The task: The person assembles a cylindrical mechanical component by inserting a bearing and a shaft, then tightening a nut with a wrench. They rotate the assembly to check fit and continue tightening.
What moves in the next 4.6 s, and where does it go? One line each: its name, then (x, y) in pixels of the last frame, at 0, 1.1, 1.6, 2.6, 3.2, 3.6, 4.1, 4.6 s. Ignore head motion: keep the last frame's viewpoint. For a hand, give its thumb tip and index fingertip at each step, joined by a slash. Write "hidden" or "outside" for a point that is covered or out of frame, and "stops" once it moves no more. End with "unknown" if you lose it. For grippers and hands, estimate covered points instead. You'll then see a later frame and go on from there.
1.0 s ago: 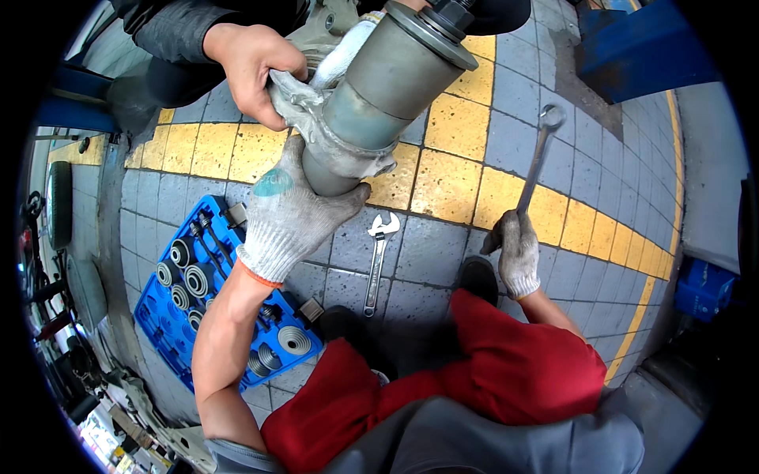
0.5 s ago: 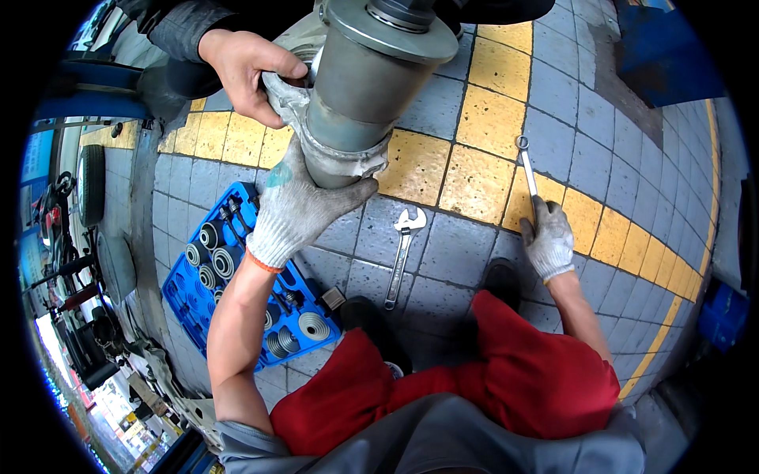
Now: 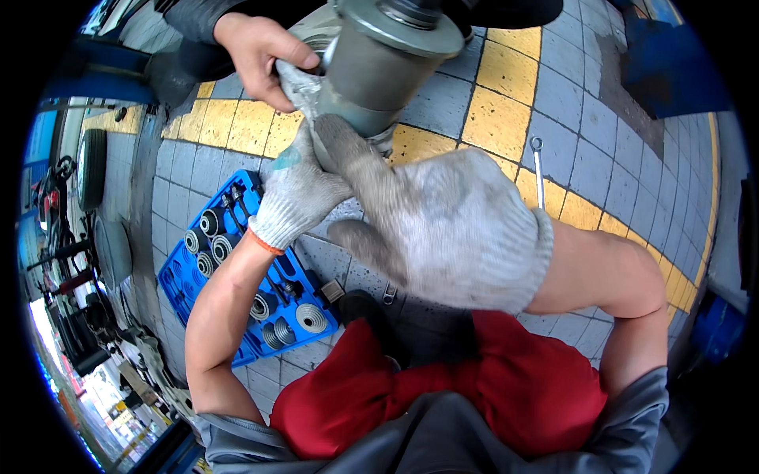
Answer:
metal knuckle with cylindrical bearing press assembly: (358, 101) (385, 93) (374, 102) (357, 98) (382, 100) (384, 116) (390, 121) (431, 120)
left hand: (373, 177)/(329, 122) (379, 166)/(336, 119) (381, 171)/(346, 120) (413, 146)/(377, 92) (409, 147)/(378, 97) (416, 158)/(385, 106) (409, 163)/(375, 113) (420, 163)/(389, 110)
right hand: (360, 240)/(332, 137) (419, 77)/outside (401, 138)/(412, 36) (346, 64)/(304, 21) (350, 51)/(331, 34) (358, 54)/(344, 33) (397, 63)/(360, 39) (360, 126)/(323, 61)

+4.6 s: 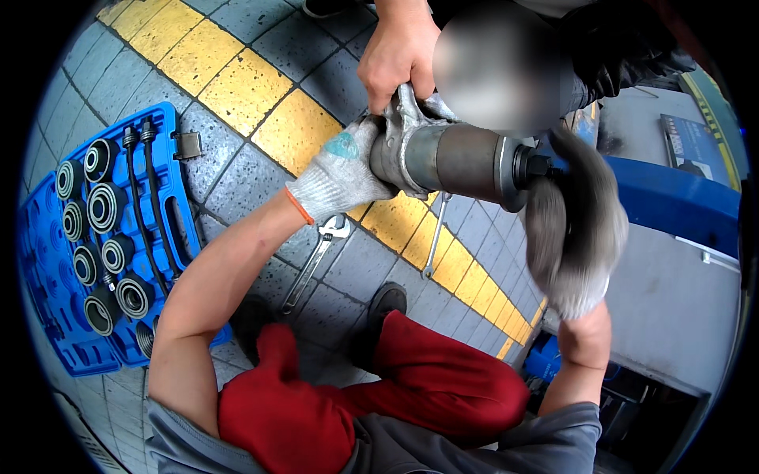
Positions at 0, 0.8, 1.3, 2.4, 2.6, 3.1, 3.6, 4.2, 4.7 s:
metal knuckle with cylindrical bearing press assembly: (432, 159) (423, 149) (409, 128) (367, 135) (368, 135) (454, 163) (346, 120) (327, 111) (367, 115)
left hand: (403, 189)/(392, 128) (416, 187)/(397, 117) (378, 182)/(346, 122) (333, 179)/(313, 163) (320, 143)/(309, 132) (471, 206)/(434, 54) (336, 180)/(306, 85) (351, 189)/(352, 130) (365, 176)/(377, 140)
right hand: (531, 192)/(543, 138) (405, 309)/(396, 285) (356, 319)/(352, 300) (342, 325)/(342, 308) (363, 299)/(361, 284) (386, 245)/(387, 221) (434, 232)/(454, 181) (497, 200)/(492, 163) (521, 202)/(550, 148)

